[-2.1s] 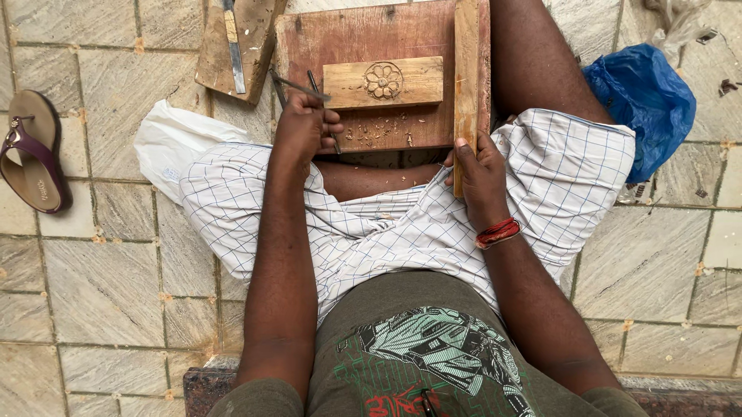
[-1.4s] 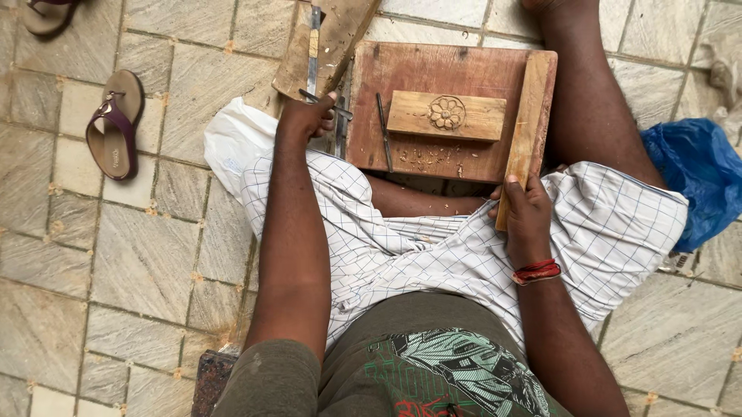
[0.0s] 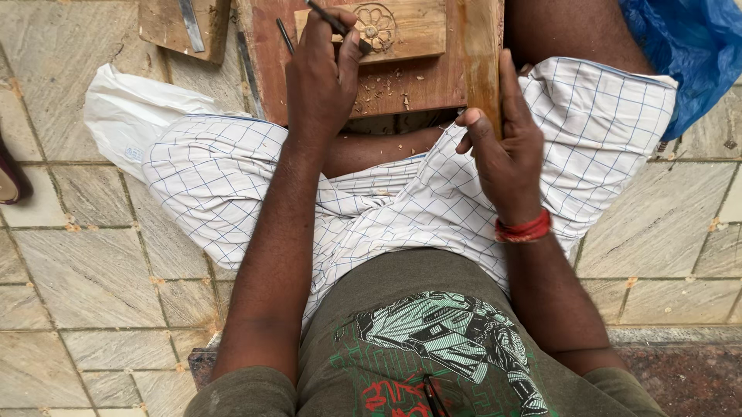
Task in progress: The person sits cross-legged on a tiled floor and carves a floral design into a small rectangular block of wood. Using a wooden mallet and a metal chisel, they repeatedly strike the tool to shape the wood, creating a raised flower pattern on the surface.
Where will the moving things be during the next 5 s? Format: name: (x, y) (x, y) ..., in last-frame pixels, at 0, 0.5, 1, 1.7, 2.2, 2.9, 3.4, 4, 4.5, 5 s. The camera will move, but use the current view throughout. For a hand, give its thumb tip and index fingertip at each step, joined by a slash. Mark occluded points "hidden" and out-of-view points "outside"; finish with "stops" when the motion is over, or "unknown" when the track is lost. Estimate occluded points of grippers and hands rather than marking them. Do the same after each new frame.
flat wooden mallet stick: (480, 52) (403, 28) (420, 28) (471, 37) (483, 56) (386, 42) (411, 34) (387, 36) (479, 59) (414, 51)
thin metal chisel: (337, 24) (355, 17) (368, 19) (373, 20) (353, 31) (360, 41) (357, 41) (358, 36) (350, 36) (362, 35)
left hand: (350, 33)/(346, 22) (366, 33)/outside (371, 35)/(363, 13) (377, 39)/(372, 25) (356, 39)/(356, 24) (360, 50)/(358, 35) (358, 50)/(355, 24) (361, 50)/(352, 37) (353, 45)/(345, 28) (360, 58)/(354, 45)
right hand: (471, 110)/(508, 52) (431, 79)/(436, 22) (434, 62)/(442, 6) (470, 61)/(486, 4) (487, 105)/(514, 53) (434, 96)/(422, 51) (416, 80)/(403, 22) (435, 83)/(422, 33) (477, 99)/(512, 38) (433, 110)/(441, 72)

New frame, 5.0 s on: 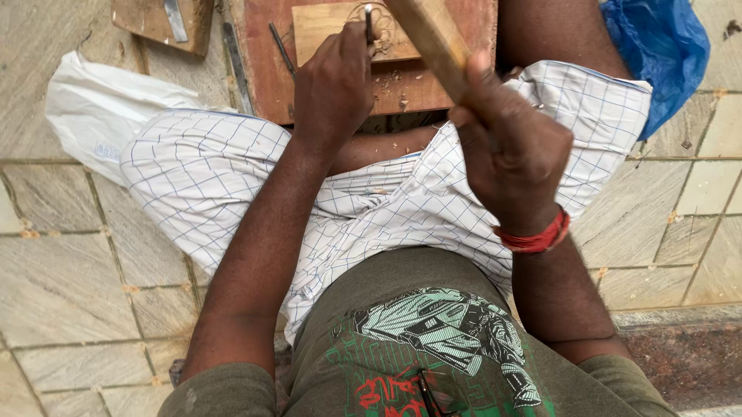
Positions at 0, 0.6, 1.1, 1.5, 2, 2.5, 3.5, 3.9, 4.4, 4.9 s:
flat wooden mallet stick: (435, 44) (484, 40) (493, 43) (479, 49) (498, 53) (491, 53) (553, 23) (508, 31) (552, 52) (525, 50)
thin metal chisel: (369, 28) (363, 86) (348, 59) (327, 50) (343, 92) (328, 22) (373, 12) (391, 8) (346, 26) (357, 26)
left hand: (365, 52)/(361, 38) (359, 69)/(364, 62) (362, 57)/(353, 50) (349, 41)/(343, 33) (372, 81)/(366, 81) (344, 34)/(338, 16) (356, 28)/(372, 13) (357, 26)/(371, 4) (353, 39)/(355, 27) (358, 34)/(360, 26)
right hand: (450, 104)/(463, 65) (491, 116)/(524, 73) (499, 118)/(531, 71) (494, 124)/(522, 73) (502, 122)/(532, 72) (497, 121)/(525, 68) (537, 23)/outside (512, 60)/(517, 15) (543, 74)/(572, 27) (521, 99)/(561, 45)

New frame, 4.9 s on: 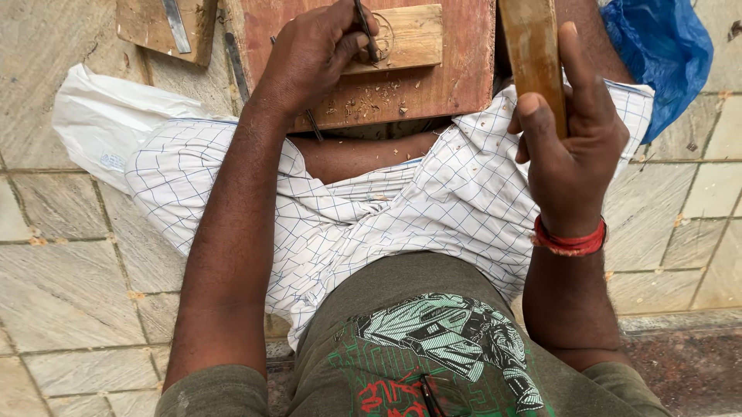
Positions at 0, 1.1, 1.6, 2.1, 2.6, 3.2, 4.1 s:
flat wooden mallet stick: (532, 52) (477, 50) (434, 36) (480, 42) (504, 40) (483, 23) (478, 28)
thin metal chisel: (365, 29) (357, 15) (373, 30) (381, 105) (313, 57) (267, 71) (276, 79)
long dark metal chisel: (313, 125) (313, 125) (313, 125) (313, 125) (313, 125) (313, 125) (314, 48)
left hand: (365, 37)/(368, 29) (365, 46)/(359, 36) (371, 57)/(365, 44) (378, 87)/(382, 81) (334, 49)/(322, 40) (298, 96)/(271, 88) (348, 43)/(336, 38)
right hand: (527, 101)/(567, 48) (493, 120)/(525, 74) (466, 113)/(488, 75) (503, 125)/(534, 78) (515, 111)/(539, 67) (490, 99)/(499, 70) (479, 110)/(492, 75)

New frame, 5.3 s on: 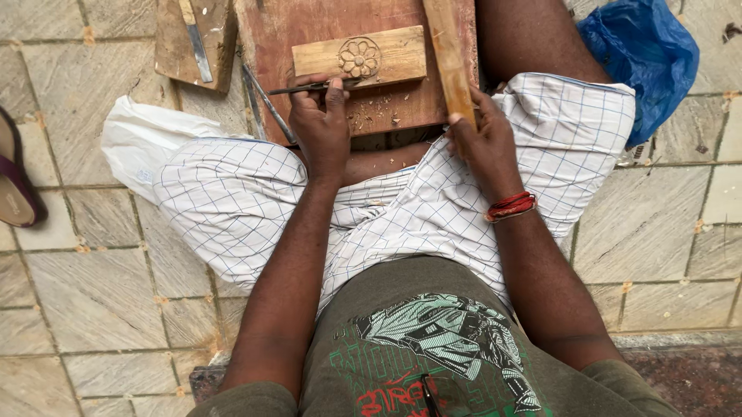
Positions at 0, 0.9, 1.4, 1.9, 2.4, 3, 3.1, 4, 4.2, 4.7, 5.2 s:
flat wooden mallet stick: (449, 58) (257, 139) (238, 183) (484, 51) (468, 58) (445, 39) (441, 38) (449, 54) stops
long dark metal chisel: (315, 87) (311, 98) (367, 139) hidden hidden (175, 56) (191, 83) (93, 216) (65, 254) outside (87, 289)
left hand: (337, 81)/(328, 79) (336, 90)/(325, 87) (397, 129)/(392, 127) (355, 95)/(348, 90) (317, 63)/(308, 56) (217, 77)/(233, 83) (221, 84)/(239, 92) (214, 117)/(236, 113) (126, 198)/(148, 182) (37, 320)/(63, 295) outside
right hand: (454, 116)/(465, 87) (348, 201)/(308, 174) (374, 235)/(355, 203) (507, 137)/(523, 95) (490, 125)/(499, 94) (446, 125)/(474, 85) (442, 115)/(471, 76) (494, 126)/(530, 84) (628, 181)/(651, 166) outside/(739, 230) (723, 297)/(659, 225)

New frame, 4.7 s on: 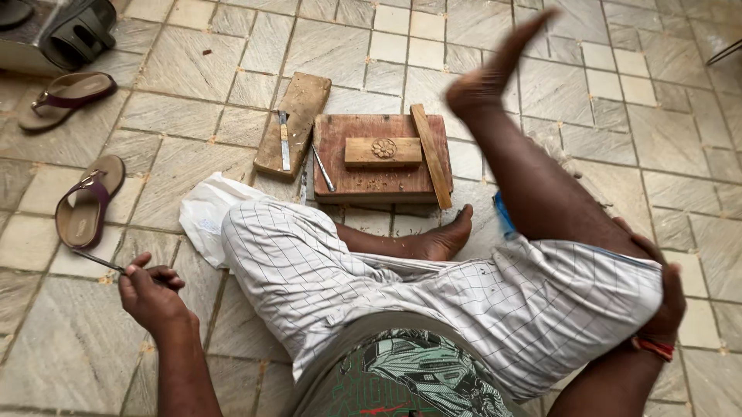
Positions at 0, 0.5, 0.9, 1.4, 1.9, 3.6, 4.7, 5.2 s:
flat wooden mallet stick: (431, 155) (431, 155) (431, 155) (464, 148) (539, 132) (358, 114) (404, 100) hidden
long dark metal chisel: (116, 268) (249, 164) (357, 79) (396, 92) (396, 113) (394, 143) (404, 136) (405, 135)
reddish wooden work board: (381, 155) (381, 155) (381, 155) (403, 157) (405, 169) (396, 148) stops
wood block with carved flower: (384, 151) (384, 151) (384, 151) (409, 160) (407, 174) (413, 166) stops
left hand: (125, 265)/(146, 256) (168, 121)/(184, 119) (362, 86)/(378, 101) (390, 104)/(392, 117) (393, 125)/(397, 133) (402, 142)/(394, 144) (409, 142)/(406, 138) (413, 143)/(409, 140)
right hand: (673, 266)/(630, 237) (581, 210)/(549, 192) (531, 191)/(537, 175) (460, 165)/(470, 147) (531, 124)/(528, 123) (398, 104)/(378, 79) (429, 89)/(429, 85) unknown

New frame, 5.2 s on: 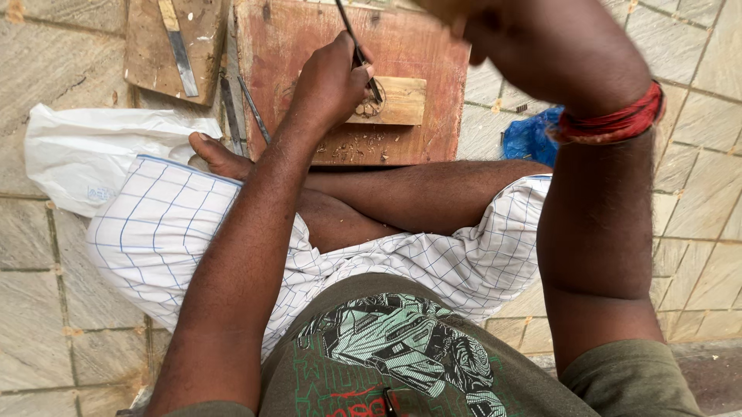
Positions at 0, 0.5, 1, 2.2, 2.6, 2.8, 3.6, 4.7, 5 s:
flat wooden mallet stick: hidden hidden hidden (491, 39) (489, 46) (516, 62) (510, 82) (353, 61) (305, 45)
long dark metal chisel: (358, 51) (363, 48) (369, 54) (385, 59) (400, 59) (402, 65) (327, 70) (332, 93) (327, 95)
left hand: (368, 67)/(362, 59) (371, 69)/(366, 61) (373, 69)/(370, 63) (375, 72)/(379, 65) (393, 81)/(391, 77) (397, 87)/(394, 78) (339, 83)/(330, 71) (345, 98)/(337, 92) (346, 100)/(335, 101)

